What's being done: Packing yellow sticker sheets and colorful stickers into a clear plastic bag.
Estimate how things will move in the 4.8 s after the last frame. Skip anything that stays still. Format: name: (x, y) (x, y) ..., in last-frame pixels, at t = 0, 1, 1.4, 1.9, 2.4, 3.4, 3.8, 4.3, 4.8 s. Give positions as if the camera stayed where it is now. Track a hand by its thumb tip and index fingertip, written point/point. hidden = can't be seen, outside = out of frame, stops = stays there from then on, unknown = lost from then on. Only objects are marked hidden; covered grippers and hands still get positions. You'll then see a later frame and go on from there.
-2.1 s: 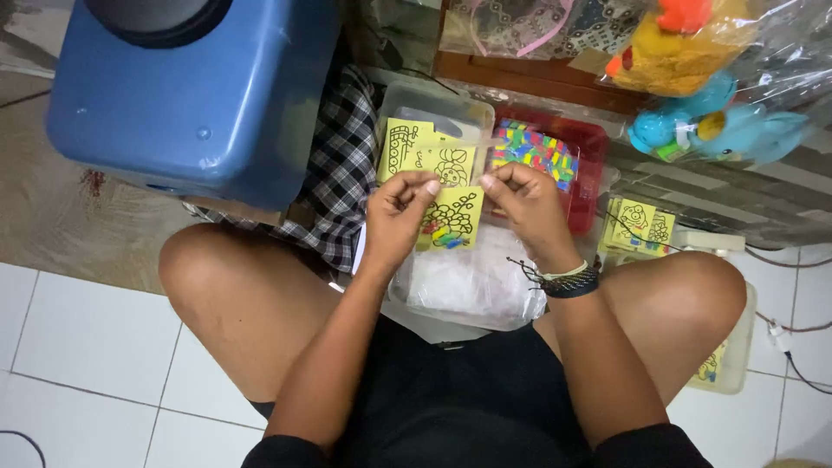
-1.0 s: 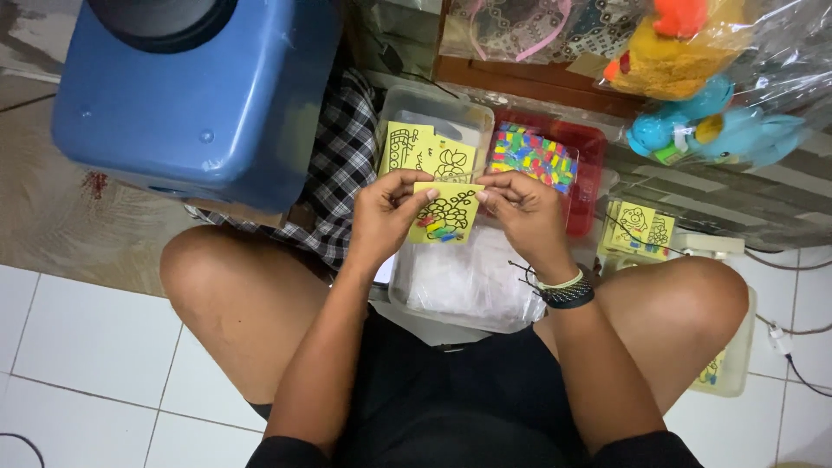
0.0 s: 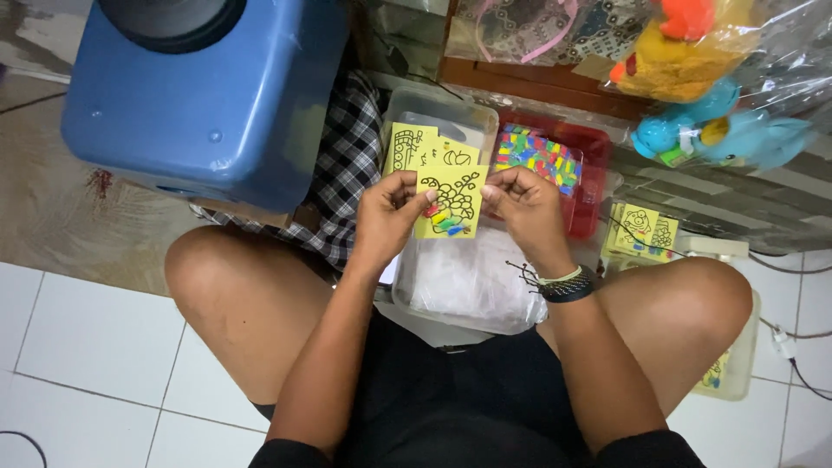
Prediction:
bagged yellow grape sticker sheet with colorful stickers: (450, 202) (552, 161) (791, 213) (648, 338) (618, 330) hidden hidden hidden hidden
clear plastic bag: hidden hidden hidden hidden hidden hidden (453, 235) (458, 236) (467, 213)
left hand: (436, 197)/(432, 183) (454, 204)/(450, 182) (460, 238)/(463, 220) (466, 252)/(470, 234) (469, 250)/(475, 237) (458, 252)/(461, 248) (432, 241)/(437, 240) (456, 222)/(458, 202) (454, 197)/(448, 189)
right hand: (483, 188)/(488, 181) (587, 165)/(591, 164) outside (673, 344)/(663, 344) (615, 344)/(638, 337) (501, 205)/(495, 181) (478, 248)/(475, 244) (479, 230)/(480, 220) (487, 191)/(504, 150)

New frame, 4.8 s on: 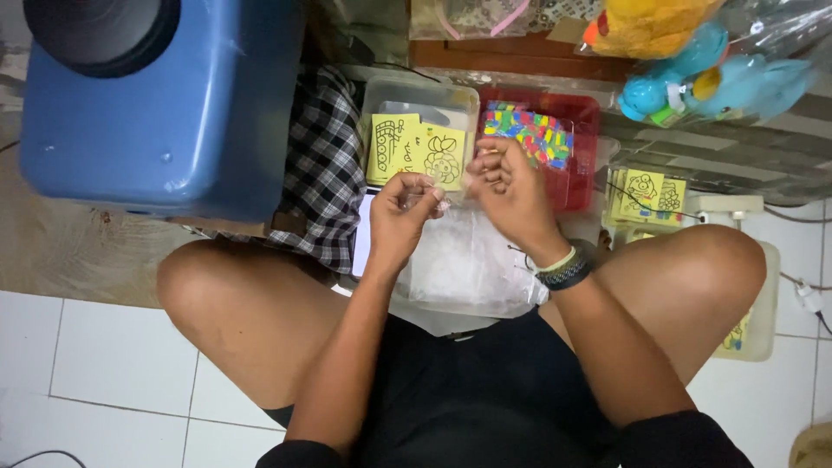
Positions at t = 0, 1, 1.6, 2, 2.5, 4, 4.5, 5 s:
clear plastic bag: (452, 208) (455, 190) (464, 210) (453, 218) (455, 225) (455, 206) (415, 180) (356, 154)
left hand: (439, 193)/(431, 185) (429, 185)/(419, 182) (451, 203)/(453, 199) (445, 201)/(442, 196) (454, 210)/(449, 198) (445, 210)/(453, 179) (368, 169)/(367, 150) (352, 167)/(351, 151)
right hand: (469, 184)/(481, 140) (509, 149)/(499, 156) (482, 162)/(479, 157) (450, 201)/(470, 138) (459, 186)/(463, 182) (459, 212)/(469, 199) (458, 174)/(455, 153) (430, 192)/(426, 125)

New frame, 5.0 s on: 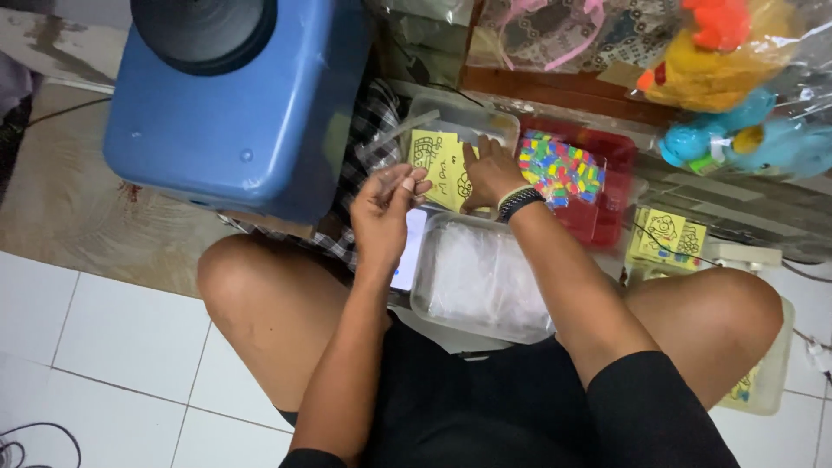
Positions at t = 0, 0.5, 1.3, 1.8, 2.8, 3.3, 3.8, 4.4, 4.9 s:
yellow flower sticker sheet: (462, 182) (470, 168) (587, 137) (563, 164) (509, 211) (493, 251) (495, 239) (474, 221) (473, 222)
clear plastic bag: (413, 169) (418, 163) (469, 213) (496, 232) (492, 232) (487, 242) (491, 226) (469, 208) (468, 210)
left hand: (408, 181)/(408, 166) (414, 181)/(415, 166) (474, 215)/(474, 208) (493, 235)/(499, 217) (488, 228)/(489, 214) (487, 231)/(493, 217) (489, 234)/(488, 222) (470, 219)/(465, 212) (470, 219)/(466, 211)
right hand: (465, 211)/(469, 146) (466, 194)/(469, 186) (629, 149)/(666, 101) (593, 153)/(596, 142) (524, 191)/(532, 179) (510, 230)/(507, 223) (526, 193)/(523, 179) (544, 208)/(552, 199) (543, 205)/(544, 201)

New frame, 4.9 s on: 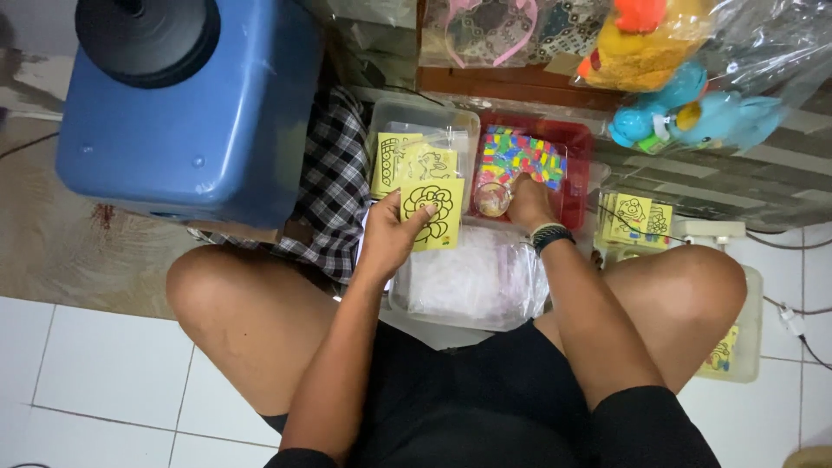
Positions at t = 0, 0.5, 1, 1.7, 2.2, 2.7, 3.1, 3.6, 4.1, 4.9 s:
yellow flower sticker sheet: (430, 213) (430, 212) (432, 213) (463, 227) (459, 228) (450, 219) (452, 206) (442, 222) (443, 225) (435, 212)
clear plastic bag: (430, 203) (430, 202) (432, 203) (467, 218) (462, 220) (450, 214) (452, 202) (444, 211) (444, 212) (435, 209)
strip of colorful stickers: hidden hidden (539, 169) (497, 187) (474, 216) (470, 220) (461, 221) (443, 241) (440, 250) (434, 232)
left hand: (432, 212)/(428, 204) (433, 210)/(428, 204) (434, 210)/(428, 203) (460, 233)/(459, 226) (463, 233)/(461, 219) (452, 220)/(447, 205) (456, 220)/(449, 210) (425, 194)/(434, 192) (440, 208)/(443, 190) (421, 194)/(420, 184)
right hand: (513, 196)/(514, 193) (518, 201)/(530, 189) (551, 170)/(548, 163) (504, 186)/(500, 175) (483, 196)/(476, 180) (479, 198)/(473, 190) (483, 172)/(482, 176) (470, 188)/(464, 195) (470, 182)/(470, 192) (466, 194)/(463, 185)

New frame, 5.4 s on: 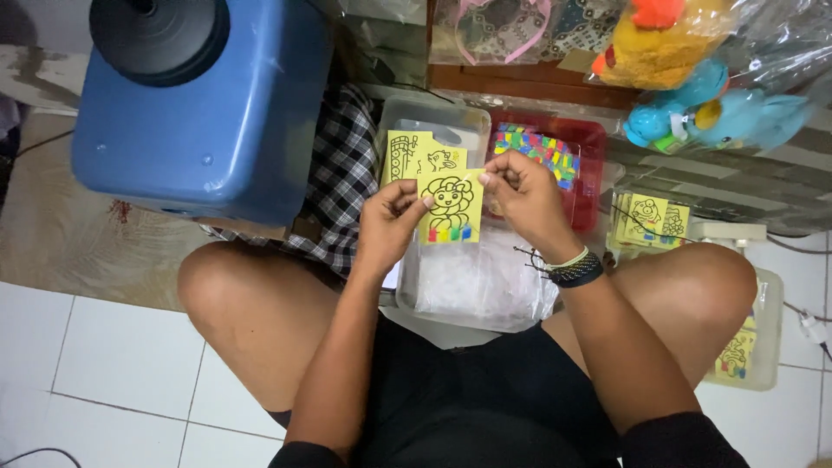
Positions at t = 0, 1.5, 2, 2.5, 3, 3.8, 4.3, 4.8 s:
yellow flower sticker sheet: (450, 207) (485, 159) (809, 207) (677, 348) (633, 338) hidden hidden hidden
clear plastic bag: (450, 207) (485, 159) (809, 207) (677, 348) (633, 338) hidden hidden hidden
strip of colorful stickers: (450, 235) (489, 195) (781, 236) (667, 359) hidden hidden hidden hidden
left hand: (428, 204)/(427, 186) (450, 213)/(443, 199) (462, 265)/(463, 249) (457, 265)/(457, 251) (462, 268)/(462, 255) (444, 259)/(449, 250) (448, 258)/(450, 257) (433, 243)/(437, 242)
right hand: (484, 179)/(482, 171) (519, 159)/(527, 149) outside (705, 354)/(699, 349) (628, 349)/(645, 338) (749, 253)/(749, 250) (477, 205)/(470, 190) (478, 246)/(475, 239)

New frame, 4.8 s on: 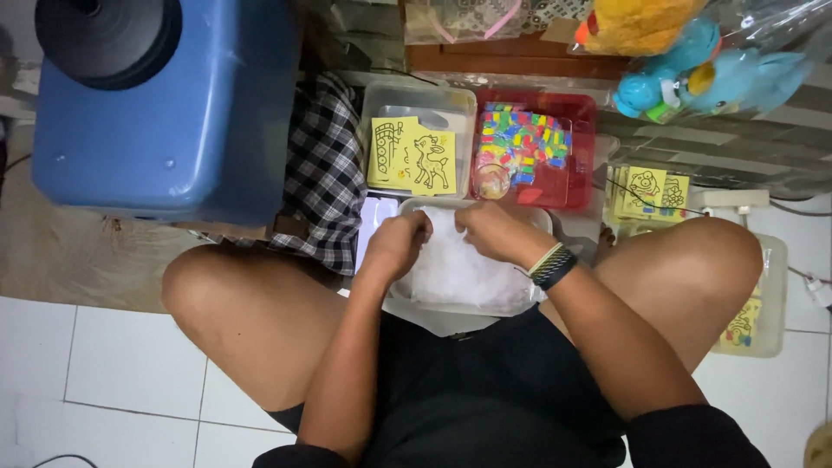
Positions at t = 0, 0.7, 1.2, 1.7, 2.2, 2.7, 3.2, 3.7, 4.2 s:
clear plastic bag: (443, 241) (465, 224) (452, 217) (436, 212) (377, 173) (366, 171) (369, 170) stops
yellow deer sticker sheet: (432, 161) (432, 161) (432, 161) (432, 161) (432, 161) (410, 152) stops
left hand: (422, 239)/(427, 237) (457, 238)/(443, 188) (442, 213)/(439, 202) (423, 205)/(418, 192) (359, 179)/(349, 171) (362, 172)/(352, 163) stops
right hand: (469, 238)/(465, 231) (464, 181)/(457, 182) (464, 183)/(459, 155) (452, 191)/(452, 189) (406, 163)/(426, 150) (422, 167)/(427, 152) (429, 160)/(426, 159) (424, 169)/(419, 173) (428, 166)/(426, 171)

